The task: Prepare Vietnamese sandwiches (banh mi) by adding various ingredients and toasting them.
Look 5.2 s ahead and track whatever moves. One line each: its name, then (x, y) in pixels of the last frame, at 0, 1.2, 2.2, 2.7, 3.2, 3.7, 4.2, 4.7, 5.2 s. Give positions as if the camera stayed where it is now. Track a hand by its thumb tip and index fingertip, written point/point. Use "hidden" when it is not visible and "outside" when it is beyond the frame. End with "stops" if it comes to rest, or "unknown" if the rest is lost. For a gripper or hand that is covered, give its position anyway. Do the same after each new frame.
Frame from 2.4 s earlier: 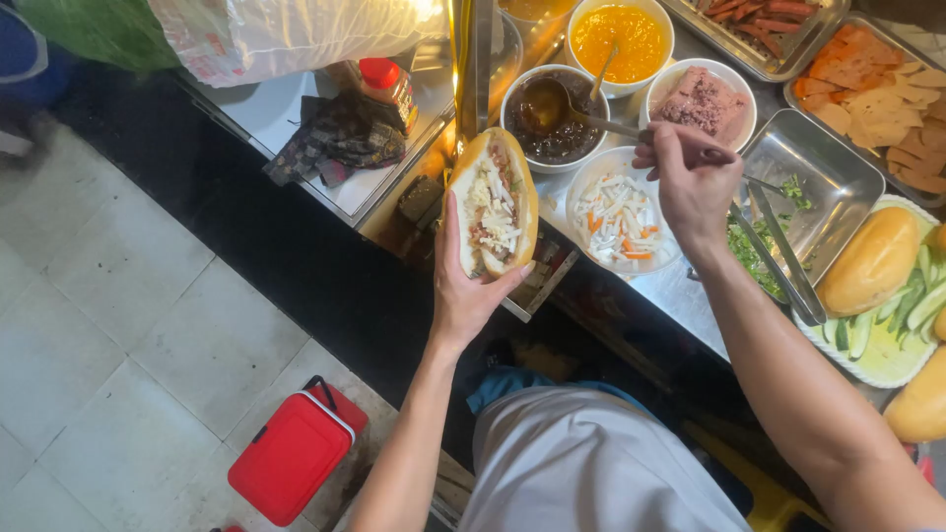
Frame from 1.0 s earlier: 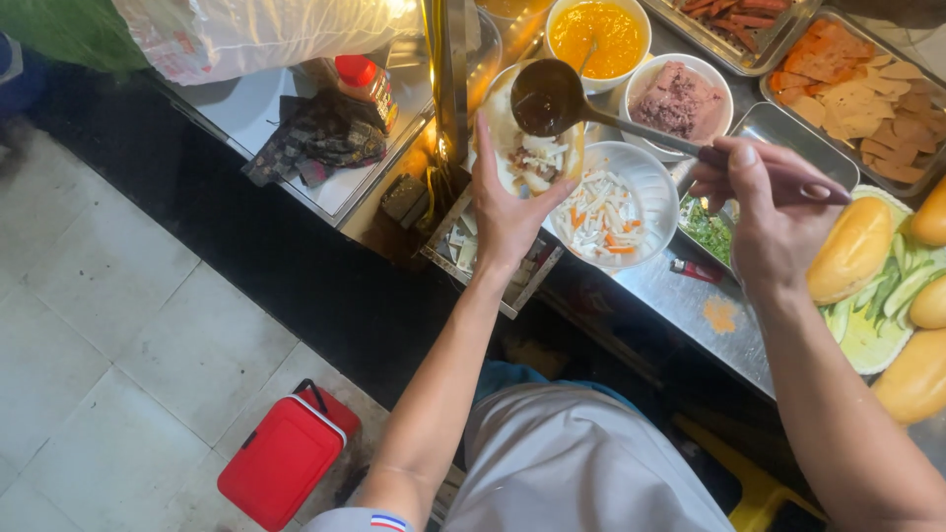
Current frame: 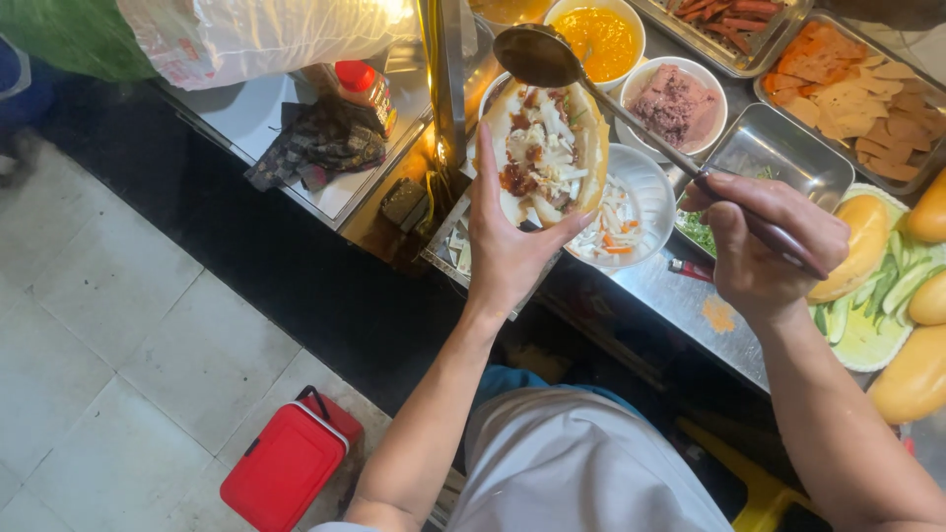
banh mi with pickles and dark sauce: (544, 152) (524, 183) outside outside outside outside outside hidden hidden
metal ladle with reddish-brown handle: (658, 146) (719, 117) (756, 271) stops
left hand: (589, 217)/(476, 118) (556, 257)/(477, 171) outside outside outside outside outside outside outside
right hand: (714, 200)/(716, 178) (670, 168)/(669, 148) (934, 348)/outside outside outside outside outside outside outside

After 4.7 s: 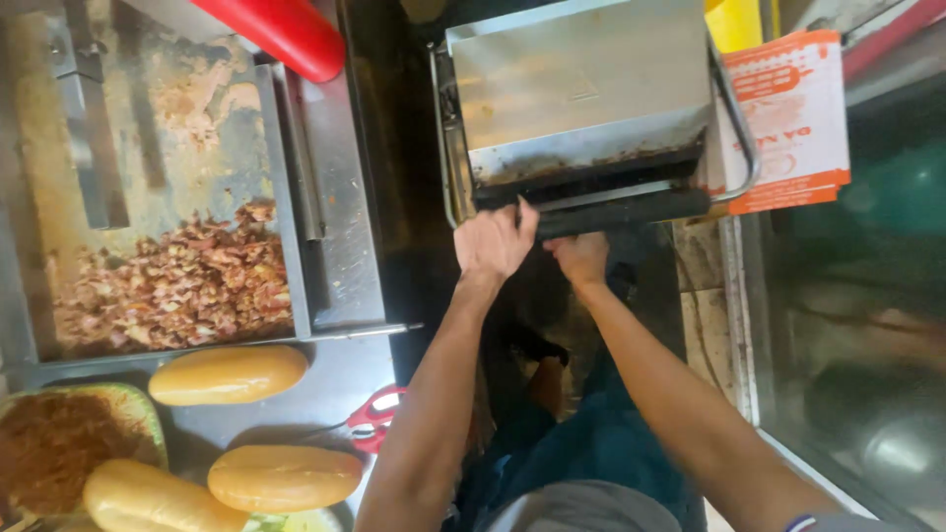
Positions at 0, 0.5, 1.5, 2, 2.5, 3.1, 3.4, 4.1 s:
left hand: (530, 202)/(520, 226) (503, 255)/(498, 243) outside outside outside outside outside outside
right hand: (560, 231)/(554, 233) (558, 275)/(554, 271) outside outside outside outside outside outside

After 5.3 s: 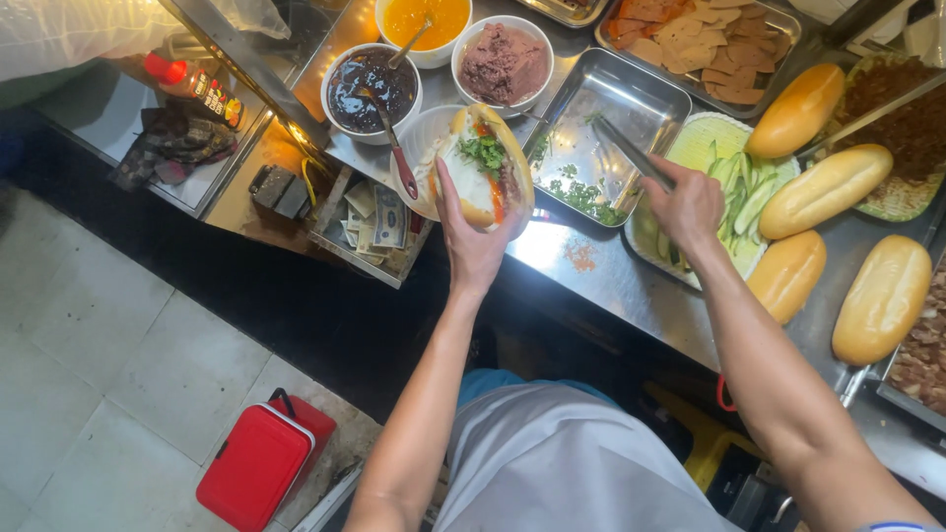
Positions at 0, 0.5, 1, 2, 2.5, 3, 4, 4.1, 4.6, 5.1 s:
banh mi with chili sauce, herbs and meats: (485, 166) (482, 168) (485, 166) (500, 152) (557, 155) (655, 182) (714, 220) (719, 218) (753, 154) (652, 136)
metal tongs: (639, 157) (623, 190) (617, 194) (619, 194) (615, 178) (753, 271) (802, 195) (801, 184) (765, 229) (722, 102)
left hand: (519, 209)/(433, 156) (513, 210)/(432, 158) (514, 213)/(435, 157) (541, 199)/(455, 138) (590, 215)/(509, 138) (661, 242)/(613, 151) (724, 291)/(675, 187) (729, 289)/(679, 185) (767, 227)/(708, 126) (674, 202)/(604, 108)
right hand: (645, 181)/(658, 158) (641, 212)/(639, 189) (636, 214)/(632, 190) (639, 229)/(644, 193) (646, 224)/(656, 176) (779, 303)/(794, 276) (829, 242)/(853, 215) (832, 219)/(849, 194) (819, 277)/(841, 243) (741, 121)/(754, 90)

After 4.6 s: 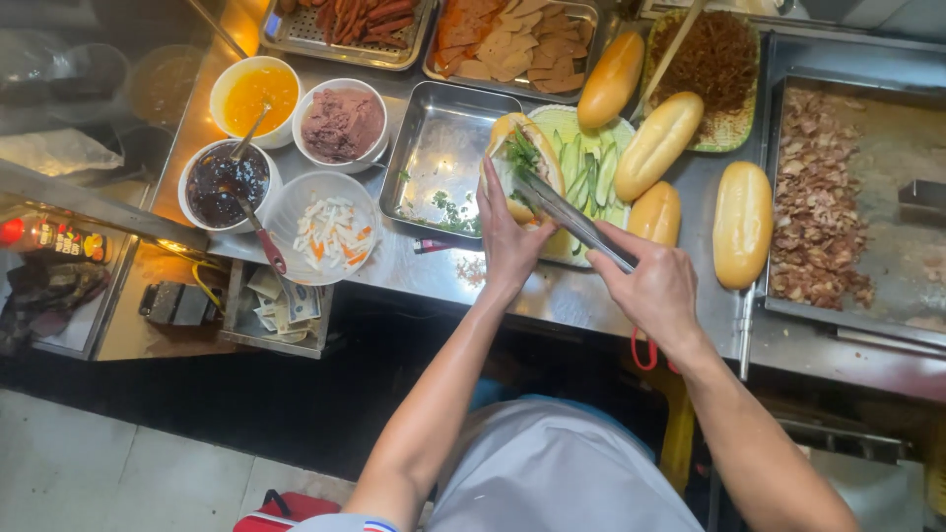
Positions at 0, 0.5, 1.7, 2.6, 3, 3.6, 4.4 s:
banh mi with chili sauce, herbs and meats: (525, 167) (447, 174) (420, 159) (445, 139) (445, 140) (445, 143) (432, 125)
metal tongs: (576, 222) (525, 121) (483, 101) (513, 120) (575, 99) (548, 96) (519, 161)
left hand: (565, 221)/(478, 155) (487, 221)/(399, 162) (465, 201)/(378, 153) (482, 192)/(400, 123) (480, 192)/(402, 125) (480, 188)/(403, 126) (481, 178)/(390, 120)
right hand: (595, 254)/(605, 220) (532, 139)/(534, 113) (500, 118)/(489, 95) (545, 144)/(544, 119) (582, 110)/(579, 86) (568, 113)/(563, 90) (540, 195)/(543, 166)

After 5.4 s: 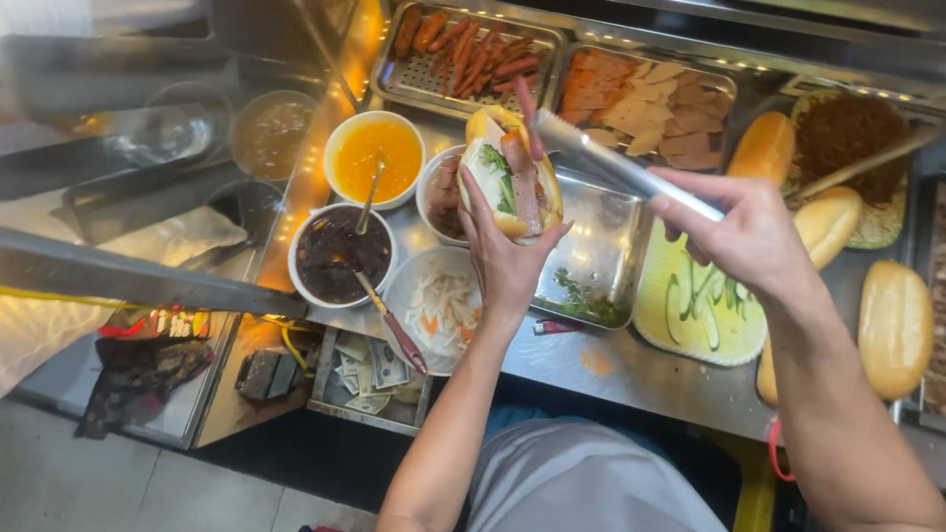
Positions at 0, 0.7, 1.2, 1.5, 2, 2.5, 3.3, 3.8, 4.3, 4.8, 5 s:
banh mi with chili sauce, herbs and meats: (511, 173) (846, 196) outside outside outside outside outside outside outside outside outside
metal tongs: (627, 171) outside outside outside outside outside outside outside outside outside outside
left hand: (567, 225)/(453, 167) (855, 275)/(791, 168) outside/(919, 154) outside outside outside outside (936, 236)/(925, 150) (940, 240)/(905, 164) (941, 247)/(907, 169) (934, 241)/(901, 165)
right hand: (655, 207)/(649, 179) outside outside outside outside outside outside outside outside outside outside

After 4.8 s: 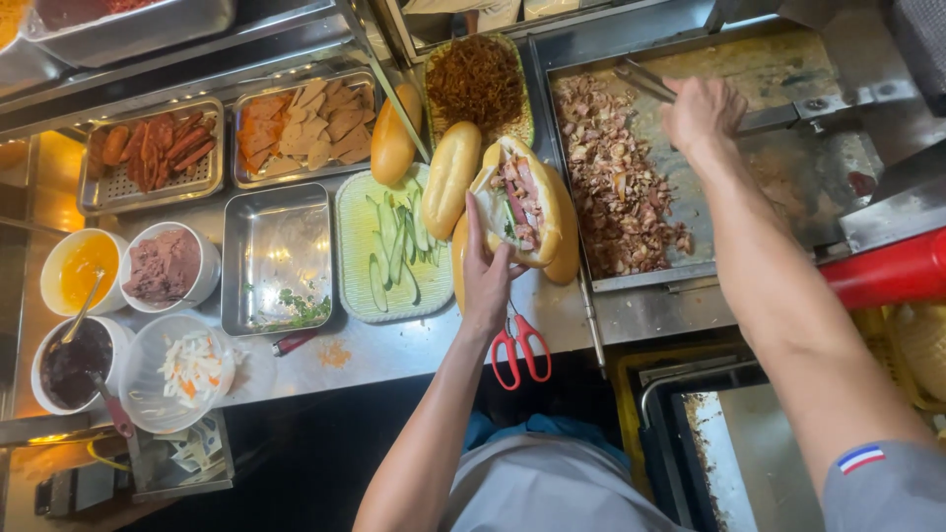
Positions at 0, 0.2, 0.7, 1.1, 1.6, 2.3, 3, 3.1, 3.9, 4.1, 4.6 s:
banh mi with chili sauce, herbs and meats: (516, 201) (512, 197) (500, 199) (384, 259) (124, 410) (23, 414) (78, 355) (85, 356) (101, 366) stops
metal tongs: (655, 86) (663, 91) (587, 228) (483, 252) outside outside (107, 326) (111, 341) (148, 348) (159, 368) (147, 355)
left hand: (510, 246)/(464, 195) (507, 243)/(462, 192) (500, 245)/(450, 188) (391, 302)/(330, 255) (140, 454)/(64, 425) (40, 459)/outside (109, 391)/(19, 362) (121, 389)/(29, 363) (114, 401)/(40, 366) (114, 392)/(36, 372) (114, 401)/(38, 375)
right hand: (671, 103)/(672, 85) (676, 111)/(675, 93) (622, 263)/(618, 221) (524, 282)/(514, 232) (32, 170)/(9, 128) outside (152, 350)/(146, 311) (148, 371)/(137, 323) (177, 380)/(173, 338) (188, 404)/(185, 353) (176, 391)/(173, 344)

